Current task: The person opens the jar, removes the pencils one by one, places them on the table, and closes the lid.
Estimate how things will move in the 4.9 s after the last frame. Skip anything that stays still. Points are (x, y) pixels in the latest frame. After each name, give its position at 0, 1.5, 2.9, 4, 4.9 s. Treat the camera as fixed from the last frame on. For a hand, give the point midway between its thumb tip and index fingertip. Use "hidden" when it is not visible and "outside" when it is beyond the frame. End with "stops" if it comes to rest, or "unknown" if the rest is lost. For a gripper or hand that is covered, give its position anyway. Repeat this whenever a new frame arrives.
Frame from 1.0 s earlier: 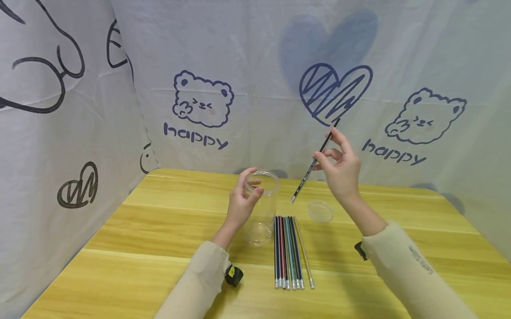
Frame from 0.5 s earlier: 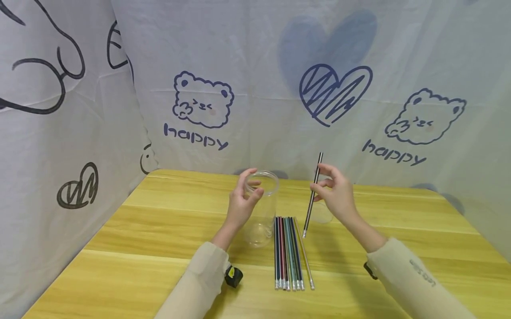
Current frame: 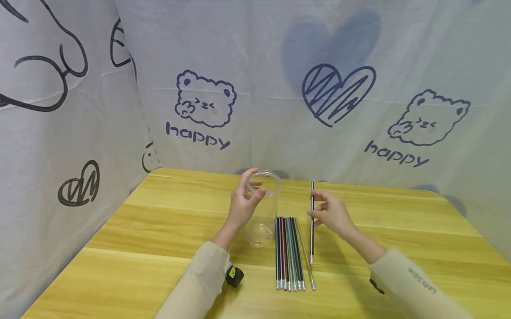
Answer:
black striped pencil: (312, 222) (310, 251) stops
clear plastic jar: (262, 209) (262, 210) (263, 210) (275, 214) (274, 213)
left hand: (260, 177) (264, 184) (267, 200) (283, 203) (281, 202)
right hand: (305, 200) (300, 229) (304, 230) (318, 214) (320, 212)

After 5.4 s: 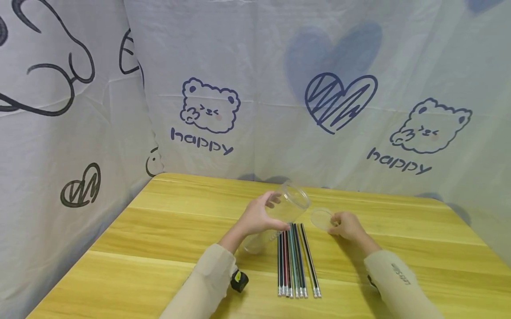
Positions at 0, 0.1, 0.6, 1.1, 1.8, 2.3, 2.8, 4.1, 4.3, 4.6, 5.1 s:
round translucent jar lid: (323, 219) (321, 219) (325, 222) (323, 220) (323, 199) (325, 191) (306, 191) (303, 194) stops
right hand: (324, 224) (323, 224) (325, 230) (324, 226) (322, 195) (322, 187) (300, 185) (289, 188) (290, 188) (292, 180) (291, 190)

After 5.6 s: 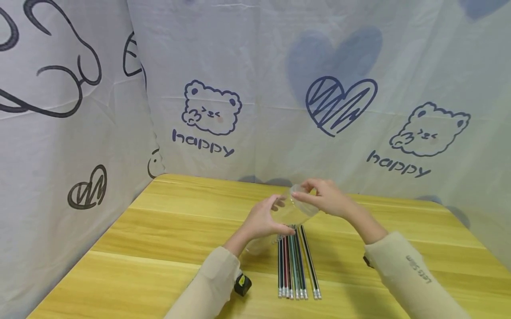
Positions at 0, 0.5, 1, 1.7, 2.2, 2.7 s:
right hand: (292, 192) (295, 180) (296, 197) (297, 193) (295, 190) (292, 194)

